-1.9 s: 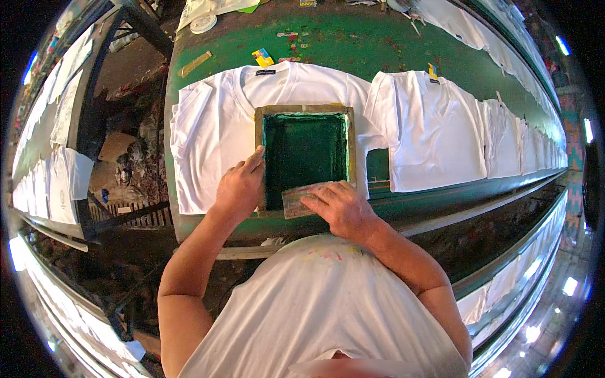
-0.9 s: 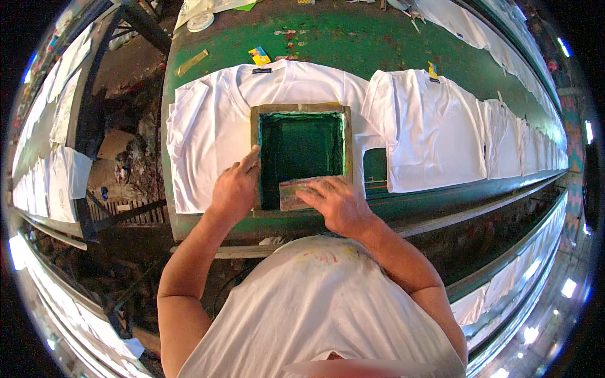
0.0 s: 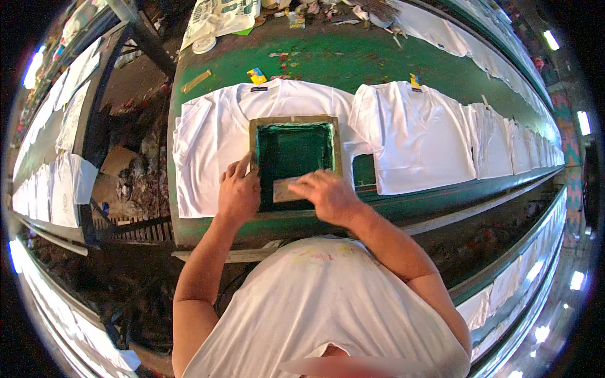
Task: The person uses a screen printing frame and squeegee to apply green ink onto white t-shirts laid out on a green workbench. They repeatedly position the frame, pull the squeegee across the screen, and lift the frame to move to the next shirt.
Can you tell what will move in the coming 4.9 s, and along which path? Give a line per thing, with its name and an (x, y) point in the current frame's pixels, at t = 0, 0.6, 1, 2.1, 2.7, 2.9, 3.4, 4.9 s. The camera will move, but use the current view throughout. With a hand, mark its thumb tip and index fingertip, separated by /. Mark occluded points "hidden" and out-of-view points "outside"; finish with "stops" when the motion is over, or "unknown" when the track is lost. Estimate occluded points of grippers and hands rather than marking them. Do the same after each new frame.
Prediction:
wooden screen printing frame with green mesh: (296, 167) (289, 159) (289, 155) (479, 187) (486, 186) (468, 168) (440, 154) (440, 154)
ink-stained squeegee: (296, 189) (293, 205) (292, 209) (473, 219) (479, 217) (466, 200) (445, 185) (455, 176)
left hand: (253, 183)/(254, 167) (248, 180)/(253, 168) (247, 185)/(250, 176) (466, 189)/(468, 186) (469, 192)/(478, 183) (449, 178)/(457, 168) (422, 169)/(426, 160) (421, 170)/(423, 168)
right hand: (315, 195)/(294, 185) (321, 191)/(337, 162) (323, 182)/(333, 154) (484, 214)/(487, 203) (496, 212)/(496, 202) (481, 190)/(482, 178) (456, 170)/(458, 157) (460, 181)/(454, 173)

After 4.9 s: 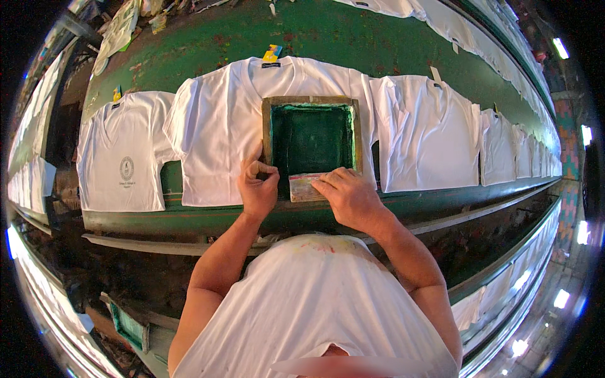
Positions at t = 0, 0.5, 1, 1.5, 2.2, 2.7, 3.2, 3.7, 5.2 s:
wooden screen printing frame with green mesh: (312, 151) (313, 150) (309, 152) (311, 151) (304, 147) (305, 147) (308, 148) (308, 151) (463, 176)
ink-stained squeegee: (313, 187) (313, 136) (311, 157) (311, 153) (312, 190) (306, 115) (310, 175) (316, 195) (461, 210)
left hand: (273, 173)/(273, 172) (268, 167)/(268, 146) (251, 166)/(266, 150) (254, 164)/(267, 148) (251, 163)/(263, 142) (258, 157)/(262, 141) (264, 158)/(264, 142) (265, 166)/(267, 149) (443, 185)/(452, 175)
right hand: (330, 194)/(317, 182) (332, 138)/(319, 130) (330, 169)/(311, 153) (333, 152)/(318, 146) (326, 192)/(312, 183) (326, 120)/(308, 109) (329, 179)/(308, 169) (335, 197)/(336, 171) (474, 198)/(477, 186)

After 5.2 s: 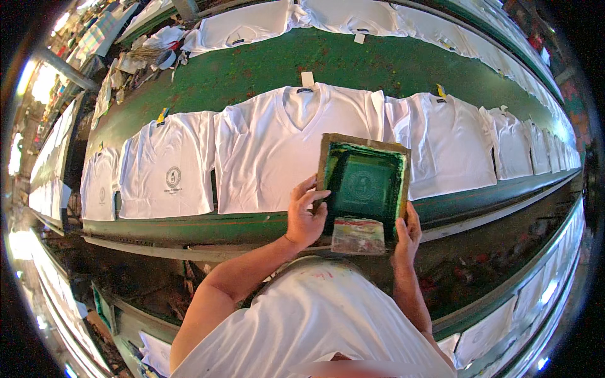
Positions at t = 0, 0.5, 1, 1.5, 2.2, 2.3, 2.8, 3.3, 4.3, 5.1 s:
wooden screen printing frame with green mesh: (363, 191) (336, 172) (335, 171) (332, 170) (335, 168) (336, 166) (336, 168) stops
ink-stained squeegee: (358, 236) (340, 211) (340, 210) (339, 210) (338, 203) (338, 200) (367, 147) (361, 144) (336, 135) (338, 138)
left hand: (321, 205)/(326, 191) (299, 190)/(302, 180) (299, 189)/(300, 182) (298, 188)/(299, 181) (302, 182)/(299, 171) (301, 178)/(299, 164) (296, 170)/(301, 160) (302, 167)/(303, 156) (282, 175)/(294, 156) (289, 175)/(294, 160)
right hand: (398, 219)/(407, 201) (374, 192)/(383, 175) (371, 195)/(381, 176) (376, 192)/(380, 175) (349, 217)/(342, 203) (350, 213)/(343, 199) (368, 163)/(375, 159) (365, 156)/(369, 146) (348, 141)/(333, 132) (354, 147)/(337, 135)

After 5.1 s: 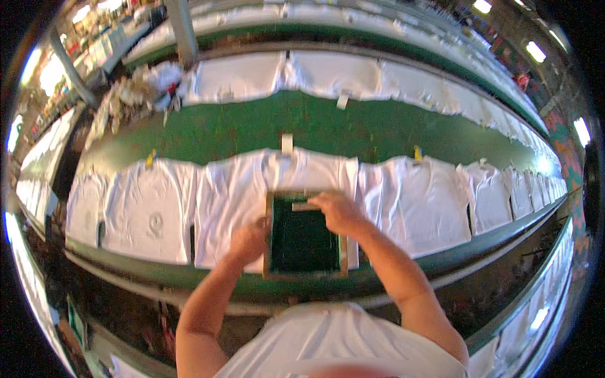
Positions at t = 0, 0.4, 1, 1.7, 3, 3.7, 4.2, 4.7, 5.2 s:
wooden screen printing frame with green mesh: (305, 234) (305, 232) (304, 229) (330, 229) (438, 225) stops
ink-stained squeegee: (310, 206) (307, 240) (305, 268) (335, 275) (445, 253) (443, 251) (448, 248) (445, 242) (440, 199)
left hand: (263, 236)/(269, 222) (265, 238)/(270, 224) (269, 235)/(270, 220) (289, 242)/(290, 231) (419, 241)/(423, 232) (417, 241)/(420, 233) (416, 238)/(419, 233) (417, 233)/(417, 219) (408, 236)/(413, 223)
right hand: (326, 214)/(310, 202) (320, 249)/(303, 236) (313, 278)/(313, 257) (367, 253)/(371, 235) (458, 239)/(459, 228) (454, 242)/(457, 228) (458, 252)/(463, 235) (455, 246)/(449, 239) (451, 202)/(442, 196)

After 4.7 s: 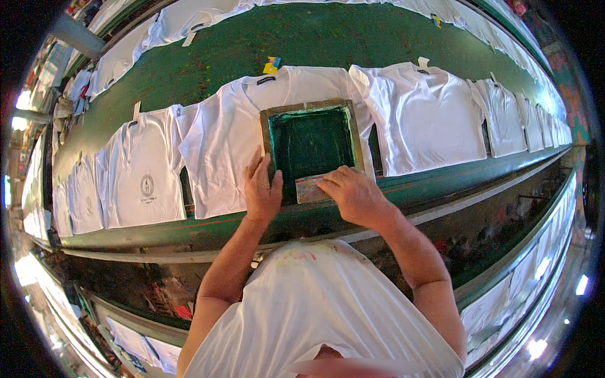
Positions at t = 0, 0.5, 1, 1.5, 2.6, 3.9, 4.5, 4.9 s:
wooden screen printing frame with green mesh: (312, 153) (313, 155) (313, 156) (315, 155) (312, 155) (326, 150) (462, 156) (459, 140)
ink-stained squeegee: (319, 187) (310, 122) (316, 189) (315, 128) (309, 141) (331, 204) (461, 191) (459, 176)
left hand: (275, 173)/(270, 155) (260, 178)/(271, 159) (264, 176)/(271, 160) (270, 169)/(272, 155) (271, 171)/(268, 157) (281, 180)/(279, 166) (440, 168)/(446, 155) (439, 155)/(442, 145)
right hand: (336, 194)/(323, 183) (329, 124)/(313, 117) (331, 198)/(314, 184) (334, 131)/(317, 123) (332, 142)/(311, 134) (373, 176)/(375, 150) (481, 174)/(481, 161) (478, 162)/(479, 148)

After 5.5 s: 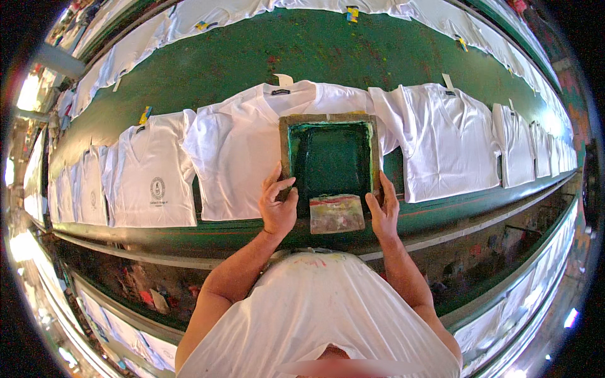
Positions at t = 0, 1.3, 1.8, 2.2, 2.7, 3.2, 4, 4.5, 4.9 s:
wooden screen printing frame with green mesh: (330, 170) (324, 161) (317, 158) (315, 159) (326, 163) (331, 166) (319, 163) (324, 166) (327, 167)
ink-stained squeegee: (337, 214) (323, 206) (314, 201) (307, 197) (325, 192) (330, 133) (320, 184) (318, 166) (324, 165)
left hand: (293, 191)/(294, 181) (283, 185)/(279, 170) (266, 154)/(278, 121) (270, 153)/(286, 117) (284, 142)/(298, 117) (287, 139)/(300, 118) (279, 140)/(290, 113) (278, 144)/(292, 118) (280, 145)/(295, 119)
right hand: (367, 195)/(380, 173) (364, 182)/(368, 168) (334, 226)/(329, 205) (329, 219)/(317, 201) (344, 214)/(332, 201) (347, 145)/(333, 135) (350, 194)/(333, 184) (346, 178)/(328, 166) (352, 167)/(332, 158)

